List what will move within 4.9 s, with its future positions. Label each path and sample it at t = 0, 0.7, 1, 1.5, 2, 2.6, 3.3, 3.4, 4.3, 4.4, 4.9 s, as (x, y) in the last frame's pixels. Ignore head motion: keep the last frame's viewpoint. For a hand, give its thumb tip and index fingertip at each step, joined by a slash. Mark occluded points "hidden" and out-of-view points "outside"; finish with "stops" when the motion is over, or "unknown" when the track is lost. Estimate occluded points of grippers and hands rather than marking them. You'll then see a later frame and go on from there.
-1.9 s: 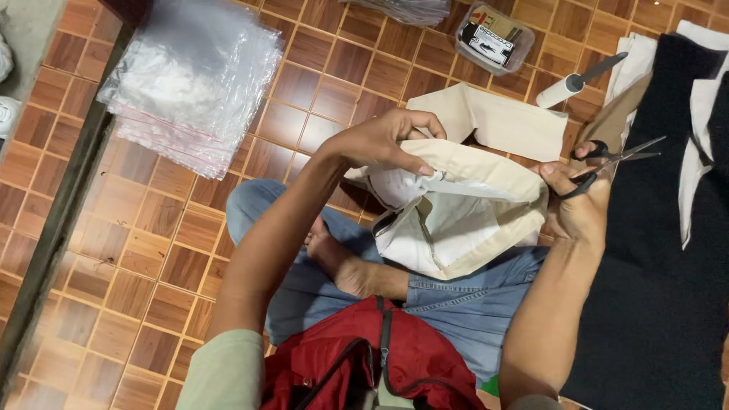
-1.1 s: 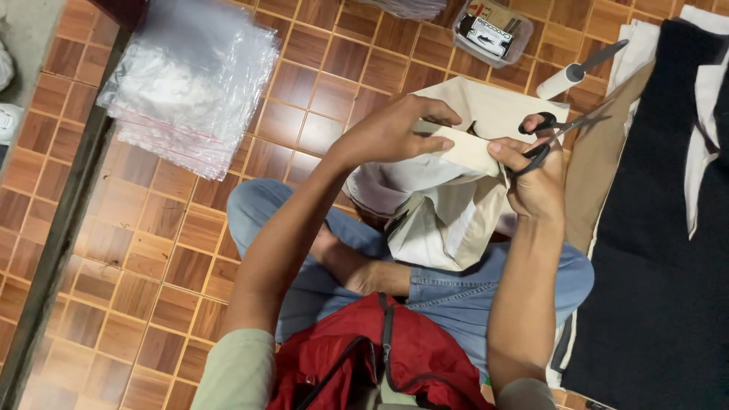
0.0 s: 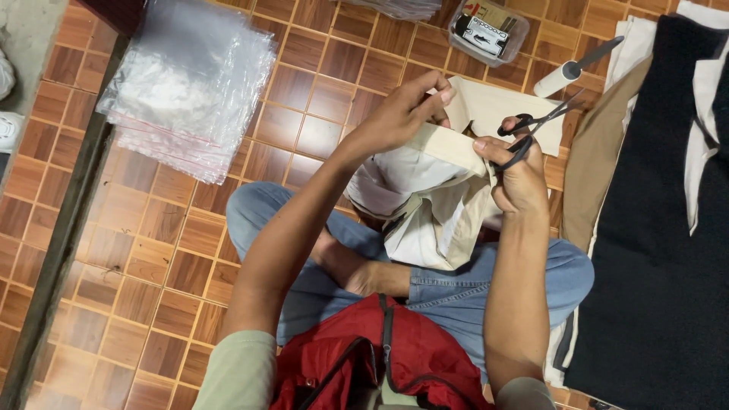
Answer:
beige trousers with white pocket lining: (442, 184) (449, 189) (457, 193) (464, 187) (456, 186) (462, 186) (464, 184) (465, 183) (456, 178) (457, 177) (462, 171)
black-handled scissors: (535, 124) (597, 173) (588, 175) (608, 141) (605, 145) (610, 156) (583, 155) (580, 148) (506, 104) (504, 102) (504, 144)
left hand: (449, 96)/(450, 105) (393, 176)/(385, 152) (432, 186)/(436, 147) (411, 138)/(390, 131) (413, 156)/(422, 141) (429, 147)/(435, 131) (426, 131)/(435, 120) (427, 132)/(437, 121) (440, 144)/(440, 127) (440, 137)/(439, 127) (459, 141)/(456, 125)
right hand: (483, 148)/(508, 127) (543, 179)/(570, 167) (530, 200)/(528, 160) (543, 166)/(577, 137) (548, 163)/(574, 145) (550, 172)/(576, 150) (547, 165)/(584, 151) (538, 161)/(583, 145) (472, 125)/(509, 103) (479, 125)/(520, 99) (490, 176)/(539, 157)

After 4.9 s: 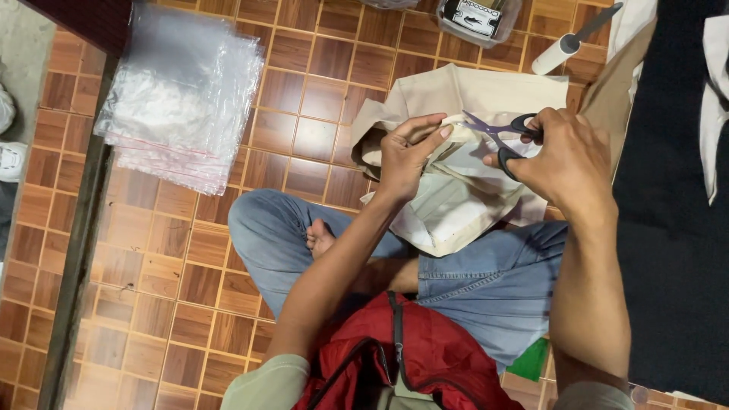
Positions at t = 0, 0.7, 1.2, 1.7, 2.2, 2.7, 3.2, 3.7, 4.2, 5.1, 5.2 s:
beige trousers with white pocket lining: (453, 165) (455, 166) (456, 167) (454, 165) (452, 167) (450, 183) (448, 185) (449, 183) (447, 184) stops
black-handled scissors: (496, 132) (485, 134) (489, 133) (532, 109) (533, 98) (575, 101) (589, 98) (583, 101) (557, 114) (518, 133) (535, 135)
left hand: (447, 135)/(443, 119) (448, 137)/(444, 124) (449, 138)/(445, 125) (446, 134)/(435, 107) (433, 114)/(434, 109) (428, 167)/(432, 161) (438, 161)/(437, 158) (431, 165)/(438, 160) (446, 147)/(451, 148) (442, 137)/(447, 144) (433, 140)/(436, 143)
right hand: (483, 167)/(533, 142) (484, 164)/(524, 143) (512, 156)/(528, 141) (479, 137)/(516, 108) (486, 123)/(524, 97) (514, 119)/(553, 98) (526, 118)/(558, 101) (520, 124)/(550, 104) (495, 130)/(537, 109) (470, 135)/(511, 126) (479, 136)/(522, 127)

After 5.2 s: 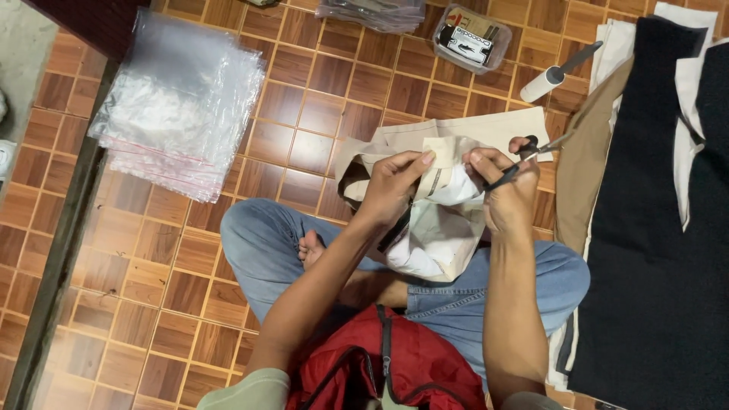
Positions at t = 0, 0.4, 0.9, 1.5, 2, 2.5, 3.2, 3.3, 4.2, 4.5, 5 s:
black-handled scissors: (529, 156) (522, 169) (513, 173) (521, 167) (490, 163) (491, 180) (479, 176) (480, 177) (483, 176) (482, 174) (527, 164)
left hand: (433, 155)/(435, 158) (441, 179)/(432, 164) (437, 171)/(440, 167) (435, 170)/(441, 162) (439, 167)/(439, 153) (440, 170)/(444, 158) stops
right hand: (476, 154)/(516, 148) (454, 171)/(505, 152) (443, 169)/(495, 146) (466, 157)/(509, 149) (461, 178)/(502, 168) (484, 211)/(524, 192) (475, 206)/(515, 201) (482, 206)/(521, 195) (485, 198)/(521, 188) (489, 199)/(518, 183) (493, 174)/(516, 167)

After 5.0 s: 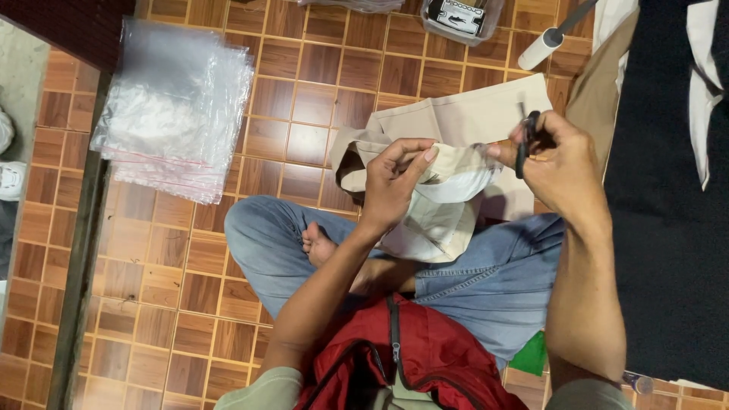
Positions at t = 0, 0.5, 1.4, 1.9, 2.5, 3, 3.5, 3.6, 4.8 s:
beige trousers with white pocket lining: (439, 180) (435, 185) (446, 186) (445, 187) (442, 187) (438, 193) (444, 187) (447, 186) (398, 163)
black-handled scissors: (525, 137) (520, 124) (553, 141) (522, 149) (569, 154) (537, 154) (554, 145) (568, 151) (497, 147)
left hand: (433, 156)/(435, 147) (435, 155)/(428, 139) (400, 121)/(414, 142) (407, 143)/(405, 139) (417, 166)/(406, 146) (433, 169)/(436, 162) (419, 146)/(405, 126) (409, 178)/(403, 151) (333, 109)/(332, 104)
right hand: (490, 152)/(515, 141) (461, 150)/(491, 111) (467, 151)/(492, 117) (487, 169)/(514, 138) (488, 165)/(529, 134) (469, 167)/(476, 149) (512, 129)/(552, 129) (517, 140)/(564, 135) (463, 151)/(501, 131)

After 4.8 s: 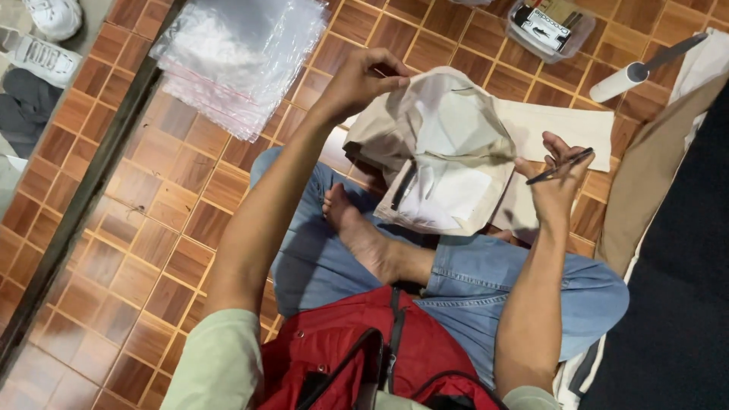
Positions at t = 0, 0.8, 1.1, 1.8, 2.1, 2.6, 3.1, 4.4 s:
beige trousers with white pocket lining: (450, 157) (453, 160) (443, 161) (459, 116) (430, 114) (415, 124) (388, 164) (448, 155)
black-handled scissors: (560, 166) (557, 175) (566, 227) (578, 230) stops
left hand: (406, 84)/(406, 78) (387, 180)/(368, 164) (424, 223)/(432, 185) (477, 245)/(501, 224) (348, 114)/(375, 47) (400, 171)/(395, 155) (409, 257)/(421, 203) (414, 230)/(421, 208)
right hand: (517, 164)/(565, 155) (552, 189)/(598, 179) (573, 244)/(595, 245) (505, 74)/(494, 60) (531, 87)/(517, 70) (545, 132)/(502, 92) (420, 159)/(427, 156) (510, 201)/(497, 185)

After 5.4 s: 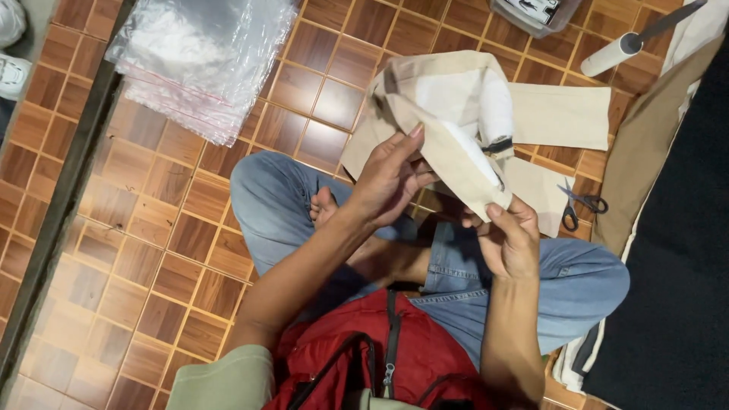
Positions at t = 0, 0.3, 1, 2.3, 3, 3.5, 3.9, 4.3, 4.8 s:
beige trousers with white pocket lining: (450, 137) (474, 144) (470, 146) (484, 135) (495, 115) (494, 132) (509, 142) (499, 139) (490, 136)
left hand: (416, 132)/(429, 137) (452, 146)/(457, 134) (428, 133)/(443, 108) (482, 186)/(490, 118) (496, 147)/(506, 71) (520, 156)/(520, 129) (508, 161)/(524, 163) (488, 165)/(487, 151) (503, 165)/(481, 128)
right hand: (491, 208)/(489, 193) (501, 234)/(513, 212) (465, 233)/(476, 213) (494, 188)/(517, 171) (543, 171)/(549, 141) (524, 163)/(546, 141) (534, 181)/(550, 159) (512, 192)/(540, 170) (515, 182)/(540, 159)

